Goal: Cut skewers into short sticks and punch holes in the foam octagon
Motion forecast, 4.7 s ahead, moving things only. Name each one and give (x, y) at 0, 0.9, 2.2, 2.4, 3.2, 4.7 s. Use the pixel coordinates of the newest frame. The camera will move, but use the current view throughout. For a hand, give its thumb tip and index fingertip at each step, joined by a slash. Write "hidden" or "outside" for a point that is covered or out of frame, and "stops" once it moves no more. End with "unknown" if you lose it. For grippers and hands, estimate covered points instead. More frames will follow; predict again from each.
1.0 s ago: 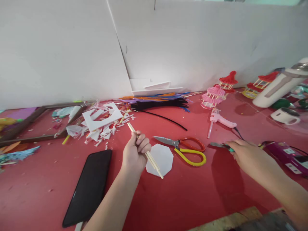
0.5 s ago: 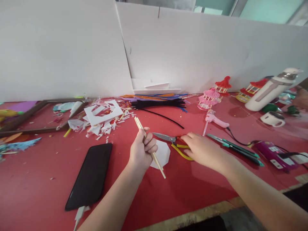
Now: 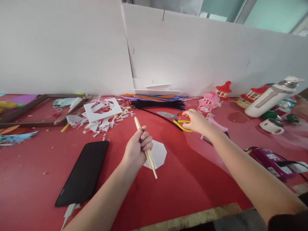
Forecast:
bundle of wooden skewers: (146, 147) (157, 136) (157, 172) (152, 166) (159, 172) (166, 169)
left hand: (141, 130)/(145, 129) (165, 141)/(166, 137) (166, 140)/(167, 145) (168, 143)/(167, 150) (169, 147)/(171, 156) (174, 145)/(175, 147)
right hand: (184, 124)/(181, 117) (159, 156)/(157, 157) (170, 145)/(162, 150) (170, 144)/(160, 148) (165, 143)/(163, 140) (169, 139)/(168, 141)

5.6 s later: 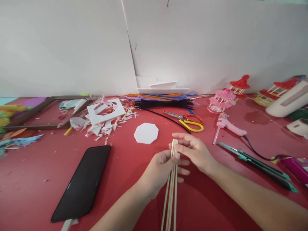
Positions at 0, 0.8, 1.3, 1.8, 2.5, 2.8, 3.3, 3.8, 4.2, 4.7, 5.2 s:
bundle of wooden skewers: (172, 183) (164, 191) (167, 199) (170, 192) stops
single wooden skewer: hidden (196, 171) (188, 171) (171, 165) (150, 146) (141, 143) (142, 143) (153, 137) (155, 139) (151, 138) (151, 138)
red and yellow scissors: (186, 119) (186, 119) (186, 119) (186, 119) (186, 119) (188, 123) (193, 123) (195, 136) (194, 139) (192, 143) (191, 143)
left hand: (181, 152)/(185, 156) (173, 155)/(172, 163) (177, 161)/(174, 145) (179, 150)/(179, 152) (154, 133)/(154, 137) (143, 129)/(146, 131) (147, 129)/(146, 133) (155, 137)/(155, 137) (159, 141)/(160, 137) (155, 138)/(156, 136) (154, 139)/(157, 136)
right hand: (175, 145)/(172, 136) (184, 133)/(183, 129) (184, 133)/(184, 129) (182, 135)/(185, 132) (197, 127)/(192, 123) (200, 130)/(195, 117) (202, 131)/(199, 124) (189, 145)/(196, 139) (187, 147)/(199, 147) (185, 150)/(200, 150) (185, 152)/(199, 150)

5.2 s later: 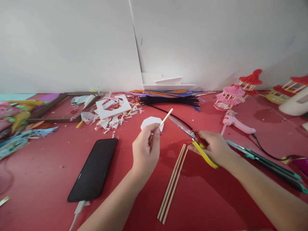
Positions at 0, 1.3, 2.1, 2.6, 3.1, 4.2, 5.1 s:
single wooden skewer: (155, 132) (156, 133) (157, 133) (159, 134) (159, 134) (164, 124) (167, 118)
red and yellow scissors: (195, 137) (193, 141) (192, 142) (192, 143) (193, 144) (190, 156) (190, 152)
left hand: (158, 132)/(161, 130) (160, 133)/(162, 130) (160, 132)/(163, 133) (161, 132)/(164, 135) (161, 133)/(164, 136) (160, 127)/(161, 122) (158, 130)/(159, 125)
right hand: (189, 147)/(202, 146) (188, 151)/(200, 147) (188, 152)/(199, 148) (189, 153)/(200, 148) (188, 153)/(201, 149) (192, 143)/(210, 178) (193, 137)/(210, 171)

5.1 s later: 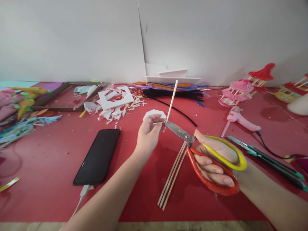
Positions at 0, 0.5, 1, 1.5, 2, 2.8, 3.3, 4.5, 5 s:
single wooden skewer: (170, 110) (157, 107) (170, 132) (164, 130) (171, 133) (171, 135) (173, 135) (174, 136) (176, 138)
red and yellow scissors: (194, 143) (202, 132) (206, 137) (201, 137) (196, 141) (194, 142) (196, 141) (195, 142) (198, 143)
left hand: (160, 122)/(161, 117) (157, 122)/(156, 116) (173, 126)/(173, 129) (169, 126)/(168, 127) (171, 134)/(176, 135) (173, 136)/(173, 140) (173, 135)/(177, 137) (173, 136)/(178, 141) (178, 137)/(181, 143)
right hand: (195, 131)/(210, 164) (201, 134)/(208, 151) (201, 145)/(219, 144) (195, 145)/(207, 144) (189, 153)/(200, 145) (192, 152)/(200, 150) (190, 146)/(200, 146) (194, 148)/(200, 144) (196, 148)/(201, 142)

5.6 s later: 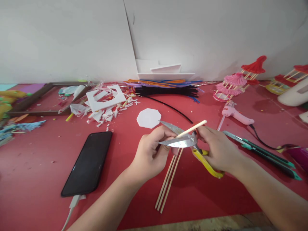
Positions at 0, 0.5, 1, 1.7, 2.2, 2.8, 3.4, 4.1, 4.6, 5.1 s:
single wooden skewer: (171, 141) (169, 138) (168, 137) (168, 139) (153, 128) (164, 138) (167, 142) (167, 144) (167, 143) (168, 141)
red and yellow scissors: (194, 142) (193, 141) (192, 139) (193, 141) (194, 123) stops
left hand: (172, 141)/(177, 144) (171, 140)/(174, 141) (171, 137)/(178, 141) (173, 139)/(177, 148) (158, 126)/(160, 126) (173, 137)/(173, 137) (176, 142)/(176, 145) (174, 144)/(175, 148) (169, 144)/(174, 148) (175, 142)/(178, 146)
right hand: (192, 148)/(198, 142) (195, 148)/(199, 145) (191, 147)/(199, 142) (192, 147)/(199, 144) (191, 132)/(201, 133) (198, 129)/(197, 126) (188, 141)/(179, 137) (188, 144)/(183, 145) stops

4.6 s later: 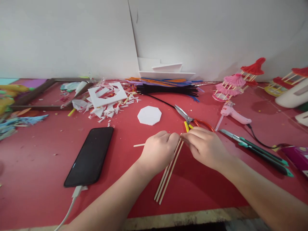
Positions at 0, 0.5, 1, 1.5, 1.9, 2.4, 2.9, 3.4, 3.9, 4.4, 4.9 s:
single wooden skewer: (166, 139) (167, 137) (169, 136) (171, 136) (172, 136) (170, 136) (163, 131) (172, 112) (170, 119) (178, 126) (177, 128)
short wooden stick: hidden hidden hidden hidden hidden hidden (191, 124) (186, 131) (178, 133) (177, 135) (177, 136)
left hand: (168, 140)/(172, 144) (174, 138)/(177, 142) (178, 137)/(180, 140) (176, 138)/(181, 140) (177, 137)/(182, 140) (180, 139)/(183, 141) (174, 134)/(180, 132) (176, 132)/(174, 123) (170, 135)/(174, 133) (165, 138)/(174, 136) (166, 138)/(170, 136)
right hand: (190, 139)/(181, 139) (188, 138)/(183, 140) (187, 138)/(183, 140) (188, 139)/(187, 132) (189, 138)/(187, 137) (191, 136)/(188, 139) (195, 127)/(191, 120) (186, 131)/(186, 130) (179, 134)/(177, 133) (179, 135)/(176, 132) (178, 135)/(175, 135)

